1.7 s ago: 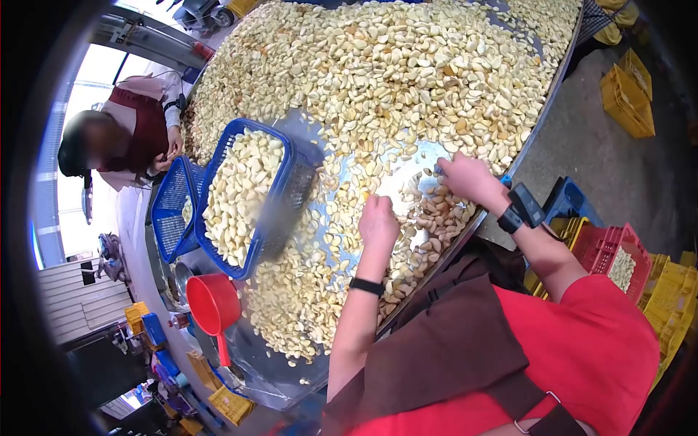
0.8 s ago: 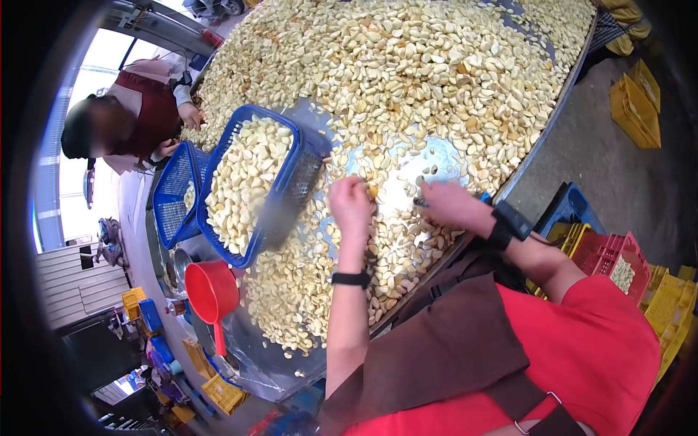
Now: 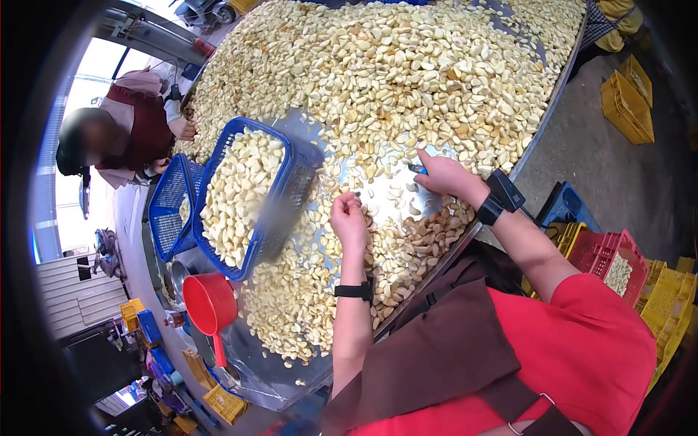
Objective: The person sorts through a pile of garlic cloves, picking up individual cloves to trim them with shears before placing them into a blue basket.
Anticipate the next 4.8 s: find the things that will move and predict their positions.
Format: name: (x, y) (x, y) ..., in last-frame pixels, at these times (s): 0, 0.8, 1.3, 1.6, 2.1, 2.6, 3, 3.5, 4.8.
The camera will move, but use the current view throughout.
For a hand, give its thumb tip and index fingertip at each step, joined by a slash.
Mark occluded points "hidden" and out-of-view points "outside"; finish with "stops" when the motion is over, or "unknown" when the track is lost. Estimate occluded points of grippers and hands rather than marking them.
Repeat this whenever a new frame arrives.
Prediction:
blue-handled trimming shears: (420, 169) (418, 179) (445, 148) (406, 160) (498, 133) (426, 190) (427, 188) (482, 150) (415, 179)
peeled garlic clove: hidden hidden (400, 172) (382, 178) (401, 174) (407, 175) (409, 177) hidden hidden
left hand: (354, 200)/(354, 194) (377, 172)/(377, 160) (400, 171)/(399, 170) (372, 176)/(379, 166) (390, 169)/(397, 164) (404, 179)/(401, 166) (401, 180)/(403, 171) (406, 190)/(407, 175) (389, 174)/(389, 162)
right hand: (420, 177)/(426, 161) (418, 188)/(423, 175) (441, 159)/(444, 146) (397, 166)/(394, 150) (486, 140)/(485, 126) (418, 203)/(413, 164) (420, 200)/(413, 167) (469, 150)/(463, 116) (408, 188)/(409, 155)

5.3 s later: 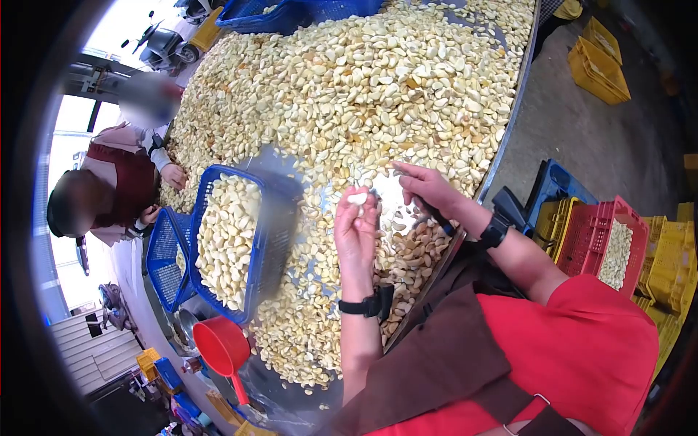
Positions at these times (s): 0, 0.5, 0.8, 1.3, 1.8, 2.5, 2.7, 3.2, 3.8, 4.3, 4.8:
blue-handled trimming shears: (423, 204) (405, 175) (412, 163) (370, 196) (370, 181) (362, 211) (366, 149) (376, 149) (393, 166) (392, 168) (382, 195)
peeled garlic clove: hidden hidden hidden (326, 210) (315, 226) hidden hidden hidden hidden hidden hidden
left hand: (352, 203)/(349, 189) (358, 168)/(362, 158) (369, 177)/(371, 167) (315, 212)/(317, 200) (322, 225)/(315, 217) (320, 187)/(317, 183) (321, 187)/(318, 184) (322, 200)/(314, 184) (386, 225)/(377, 224) (360, 216)/(358, 206) (346, 225)/(347, 214)
right hand: (402, 180)/(395, 167) (406, 185)/(414, 173) (406, 171)/(406, 149) (367, 212)/(358, 190) (366, 188)/(361, 162) (360, 220)/(351, 211) (360, 158)/(358, 141) (371, 155)/(369, 138) (390, 175)/(388, 158) (395, 178)/(391, 160) (376, 207)/(369, 184)

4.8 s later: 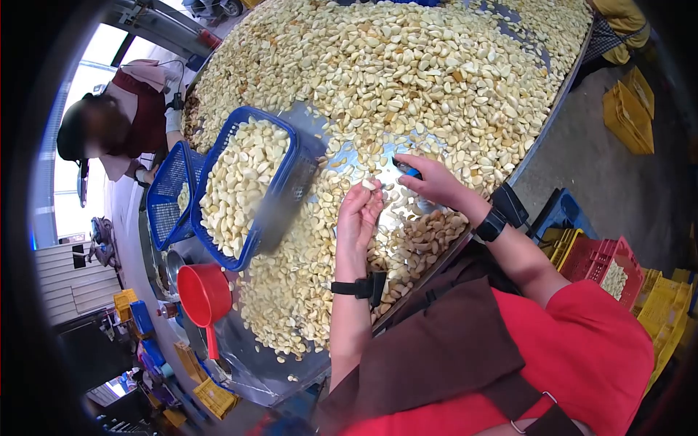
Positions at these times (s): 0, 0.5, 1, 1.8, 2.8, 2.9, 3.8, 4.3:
blue-handled trimming shears: (409, 170) (436, 157) (394, 191) (420, 213) (391, 186) (388, 193) (371, 217) (406, 180)
peeled garlic clove: (369, 185) (359, 196) (361, 200) (364, 197) hidden hidden hidden hidden
left hand: (367, 191)/(370, 181) (357, 200)/(354, 189) (356, 205)/(353, 195) (360, 205)/(357, 193) (355, 215)/(353, 198) (354, 218)/(349, 199) (355, 215)/(344, 208) (246, 191)/(240, 181)
right hand: (402, 180)/(398, 158) (427, 165)/(427, 145) (389, 204)/(383, 178) (396, 181)/(390, 163) (385, 196)/(381, 174) (382, 204)/(377, 181) (368, 225)/(360, 196) (398, 184)/(386, 159)

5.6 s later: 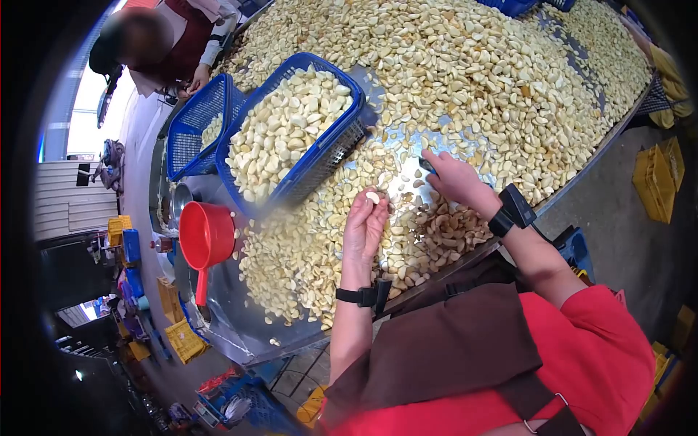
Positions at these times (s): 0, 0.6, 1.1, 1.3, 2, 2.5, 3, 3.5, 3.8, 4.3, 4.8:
blue-handled trimming shears: (429, 167) (430, 193) (397, 200) (400, 201) (417, 222) (393, 196) (434, 175) (412, 201) (411, 205) (454, 191) (469, 171)
peeled garlic clove: (373, 197) (330, 204) (377, 191) (378, 192) hidden hidden hidden hidden hidden hidden hidden
left hand: (368, 201)/(371, 189) (327, 207)/(326, 199) (370, 190)/(373, 191) (375, 194)/(372, 196) (351, 197)/(348, 191) (341, 200)/(344, 196) (372, 211)/(369, 201) (380, 199)/(381, 188) (385, 199)/(388, 189) (384, 211)/(382, 202) (429, 232)/(428, 221)
right hand: (430, 179)/(423, 154) (425, 202)/(420, 176) (389, 211)/(382, 177) (395, 210)/(384, 179) (423, 227)/(425, 217) (389, 203)/(382, 179) (426, 183)/(427, 162) (405, 214)/(400, 176) (404, 217)/(399, 174) (437, 168)/(424, 162) (469, 180)/(468, 157)

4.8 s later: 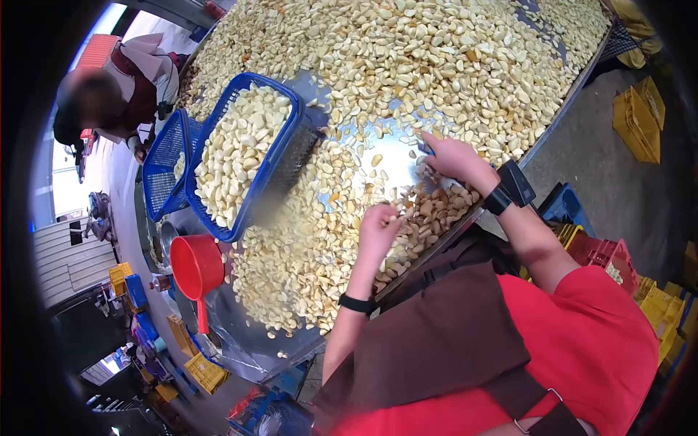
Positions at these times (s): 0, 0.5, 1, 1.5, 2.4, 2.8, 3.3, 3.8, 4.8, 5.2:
blue-handled trimming shears: (428, 150) (375, 212) (392, 174) (377, 197) (366, 241) (366, 239) (382, 201) (392, 192) (375, 237) (386, 190)
peeled garlic clove: (394, 217) (356, 208) (327, 224) hidden hidden hidden hidden hidden hidden hidden
peeled garlic clove: hidden hidden hidden hidden (349, 235) (348, 235) (329, 239) hidden hidden hidden
left hand: (398, 220)/(395, 210) (345, 206)/(350, 208) (325, 227)/(323, 219) (379, 260)/(375, 259) (341, 240)/(349, 235) (343, 241)/(345, 231) (327, 244)/(323, 243) (385, 258)/(388, 247) (350, 239)/(350, 232) (348, 236)/(349, 230)
right hand: (428, 160)/(424, 136) (373, 223)/(357, 195) (382, 185)/(373, 170) (377, 208)/(370, 190) (367, 253)/(344, 224) (364, 250)/(342, 226) (374, 211)/(363, 198) (390, 205)/(393, 193) (378, 248)/(352, 221) (375, 199)/(360, 183)

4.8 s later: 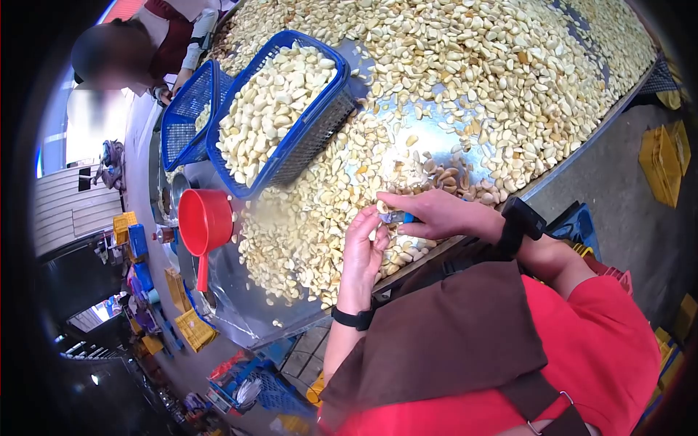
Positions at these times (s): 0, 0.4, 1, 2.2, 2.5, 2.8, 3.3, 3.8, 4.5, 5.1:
blue-handled trimming shears: (404, 217) (422, 171) (406, 187) (437, 165) (468, 184) (442, 198) (443, 158) (429, 165) (404, 198) (433, 171)
peeled garlic clove: (384, 206) (380, 209) (383, 173) hidden hidden hidden hidden hidden hidden hidden
left hand: (376, 215)/(377, 208) (376, 212)/(377, 205) (375, 177)/(379, 171) (285, 93)/(275, 81) (336, 131)/(339, 121) (393, 208)/(397, 203) (398, 209)/(400, 203) (387, 205)/(386, 197) (382, 195)/(375, 191) (403, 221)/(398, 217)
right hand: (405, 229)/(383, 197) (410, 178)/(395, 160) (401, 200)/(388, 155) (429, 173)/(417, 143) (463, 194)/(457, 177) (443, 210)/(451, 202) (435, 170)/(442, 163) (420, 174)/(426, 175) (394, 206)/(382, 184) (431, 180)/(438, 176)

